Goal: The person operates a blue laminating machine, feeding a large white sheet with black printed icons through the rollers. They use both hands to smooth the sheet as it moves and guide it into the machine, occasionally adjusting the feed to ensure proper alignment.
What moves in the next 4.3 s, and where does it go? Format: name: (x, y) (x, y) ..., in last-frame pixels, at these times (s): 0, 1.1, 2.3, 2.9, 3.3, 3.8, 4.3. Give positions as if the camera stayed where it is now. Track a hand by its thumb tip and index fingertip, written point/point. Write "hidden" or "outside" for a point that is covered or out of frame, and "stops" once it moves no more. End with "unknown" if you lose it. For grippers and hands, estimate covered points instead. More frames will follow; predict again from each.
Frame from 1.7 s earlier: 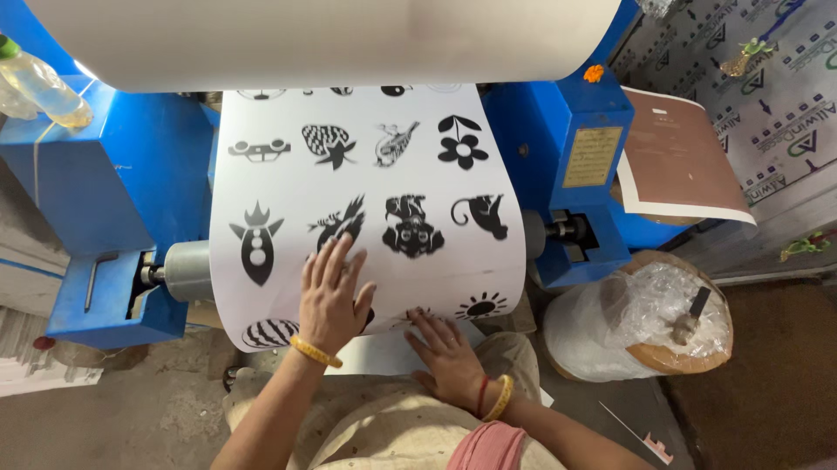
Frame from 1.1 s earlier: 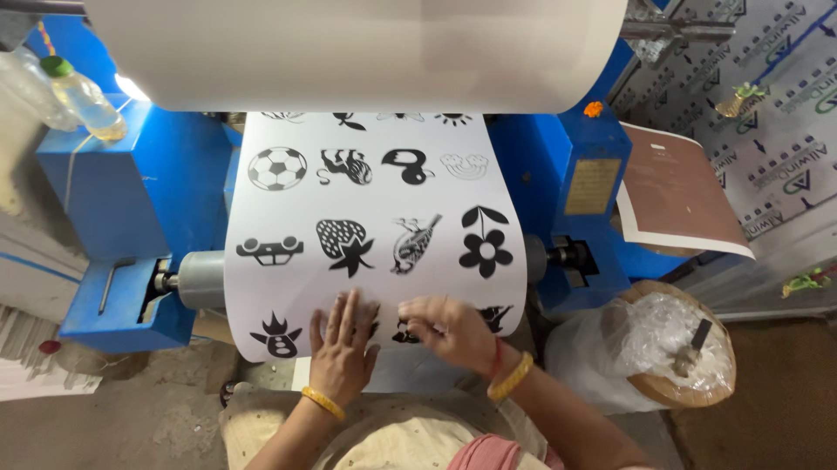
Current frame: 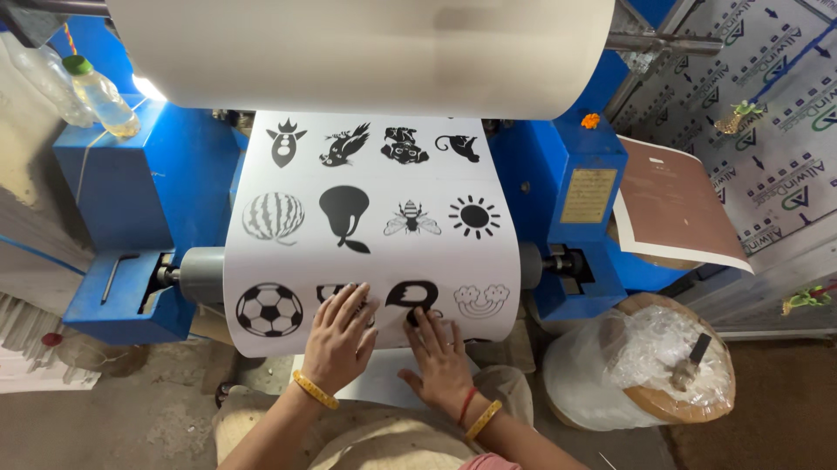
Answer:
left hand: (372, 330)/(374, 298) (364, 387)/(366, 342) (374, 311)/(368, 276) (363, 395)/(368, 354) (367, 372)/(371, 346) (372, 305)/(363, 271) (364, 370)/(365, 332)
right hand: (399, 371)/(410, 322) (403, 266)/(410, 231) (415, 418)/(405, 379) (389, 272)/(405, 227) (396, 317)/(412, 266) (417, 386)/(417, 348) (404, 305)/(423, 260)

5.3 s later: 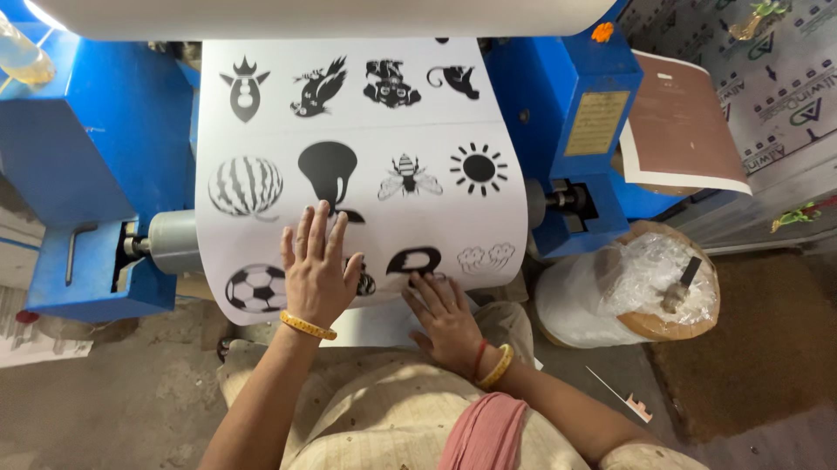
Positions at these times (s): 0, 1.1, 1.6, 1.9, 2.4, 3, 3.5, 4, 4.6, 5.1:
left hand: (358, 254)/(342, 215) (348, 315)/(345, 290) (362, 264)/(350, 225) (364, 301)/(357, 260) (361, 347)/(361, 305) (366, 288)/(366, 260) (357, 282)/(346, 240) (360, 353)/(360, 310) (370, 298)/(369, 276) (364, 232)/(346, 190)
right hand: (412, 332)/(407, 291) (390, 269)/(401, 218) (413, 333)/(416, 294) (414, 305)/(417, 267) (388, 222)/(400, 173) (409, 309)/(413, 265) (416, 327)/(418, 302) (387, 228)/(399, 182) (392, 307)/(399, 255) (415, 330)/(408, 306)

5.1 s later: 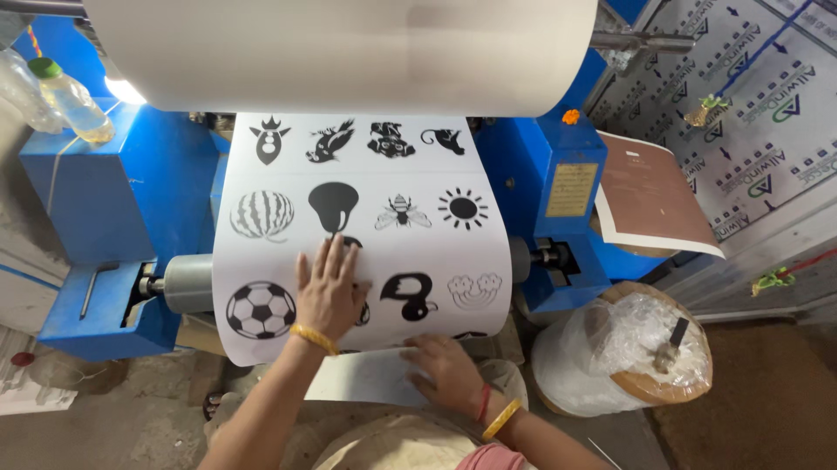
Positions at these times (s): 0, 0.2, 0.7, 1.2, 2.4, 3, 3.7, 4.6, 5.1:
left hand: (366, 281)/(352, 244) (365, 320)/(353, 279) (357, 398)/(357, 355) (354, 278)/(351, 249) (368, 309)/(353, 268) (363, 393)/(359, 348) (361, 258)/(352, 228) (368, 296)/(347, 253) (360, 379)/(354, 328)
right hand: (410, 377)/(404, 353) (409, 299)/(410, 272) (375, 202)/(391, 168) (379, 289)/(393, 240) (398, 357)/(390, 347) (382, 209)/(399, 170) (392, 328)/(408, 277) (402, 348)/(394, 332) (378, 230)/(396, 187)

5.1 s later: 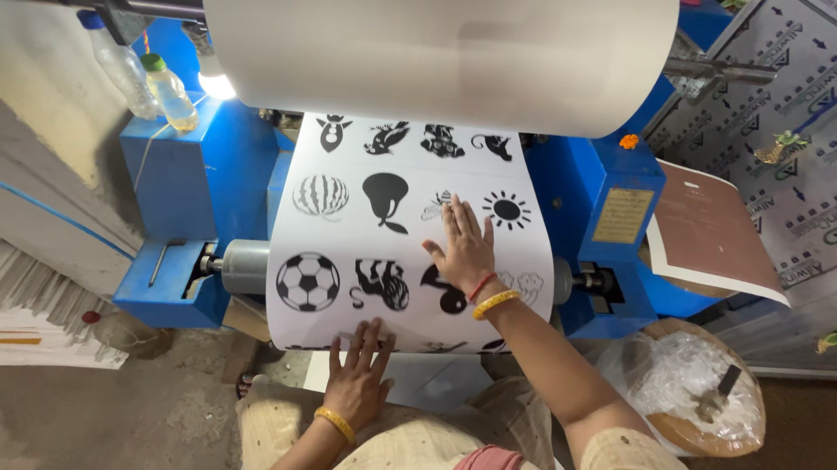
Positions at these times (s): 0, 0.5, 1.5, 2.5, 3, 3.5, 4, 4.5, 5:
left hand: (390, 384)/(391, 333) (393, 340)/(392, 317) (407, 331)/(398, 286) (402, 350)/(404, 329) (408, 273)/(397, 238) (392, 345)/(393, 304) (383, 395)/(390, 359) (394, 347)/(397, 327) (404, 280)/(394, 240)
right hand: (424, 242)/(447, 204) (418, 329)/(443, 280) (430, 315)/(443, 276) (418, 343)/(438, 296) (429, 395)/(436, 360) (431, 328)/(438, 298) (418, 246)/(438, 206) (410, 328)/(428, 281) (419, 394)/(427, 351)

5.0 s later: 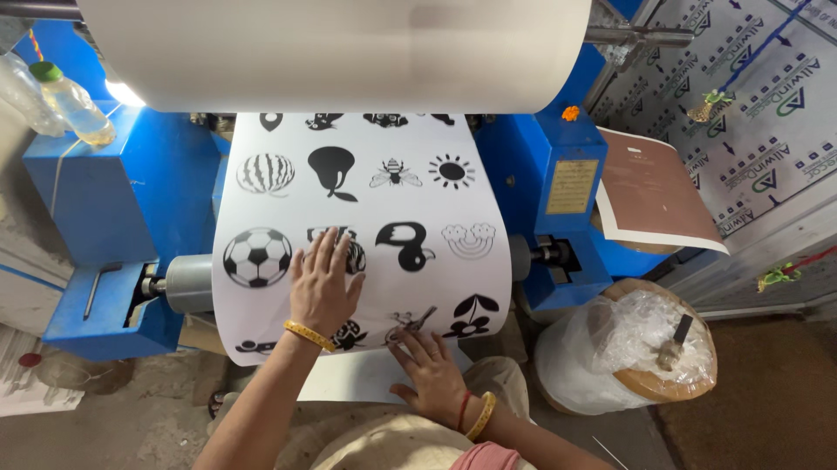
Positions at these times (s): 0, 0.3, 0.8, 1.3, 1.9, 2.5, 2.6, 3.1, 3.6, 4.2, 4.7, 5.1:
left hand: (360, 276)/(344, 236) (356, 301)/(337, 263) (352, 379)/(349, 331) (355, 391)/(360, 368) (362, 285)/(349, 249) (355, 345)/(348, 303) (351, 361)/(349, 318) (346, 388)/(348, 361) (358, 321)/(355, 293) (355, 296)/(337, 257) (341, 376)/(342, 333) (342, 407)/(343, 371)
right hand: (391, 388)/(394, 344) (390, 364)/(393, 327) (372, 269)/(384, 227) (377, 293)/(392, 243) (399, 390)/(401, 344) (393, 341)/(393, 320) (389, 312)/(393, 286) (393, 272)/(406, 228) (407, 353)/(412, 309) (417, 394)/(409, 366) (391, 299)/(394, 262) (380, 285)/(392, 241)

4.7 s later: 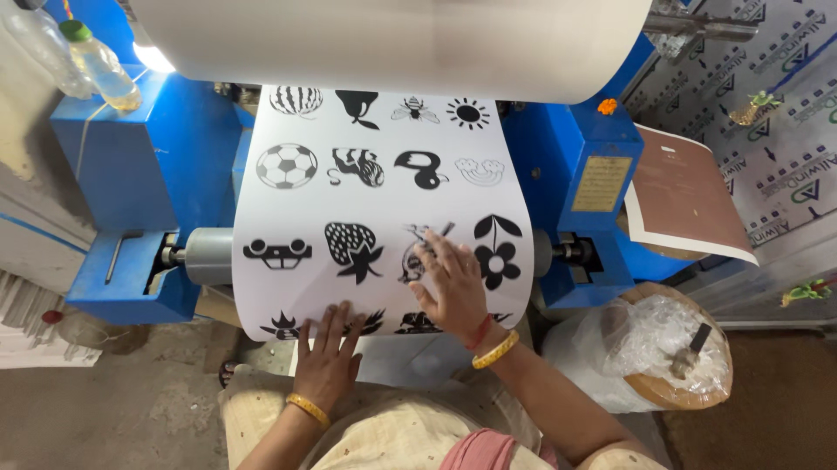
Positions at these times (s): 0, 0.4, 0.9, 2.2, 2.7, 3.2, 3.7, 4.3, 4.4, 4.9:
left hand: (356, 356)/(359, 314) (355, 386)/(358, 351) (380, 279)/(377, 252) (360, 382)/(365, 338) (368, 345)/(370, 318) (385, 268)/(375, 229) (381, 301)/(367, 260) (371, 385)/(366, 342) (367, 394)/(365, 355) (385, 331)/(387, 303)
right hand: (412, 285)/(418, 248) (401, 269)/(417, 225) (413, 342)/(423, 298) (402, 271)/(416, 227) (407, 330)/(418, 283) (428, 383)/(420, 347) (428, 352)/(422, 331) (407, 263)/(424, 218) (407, 269)/(424, 223) (414, 343)/(421, 303)

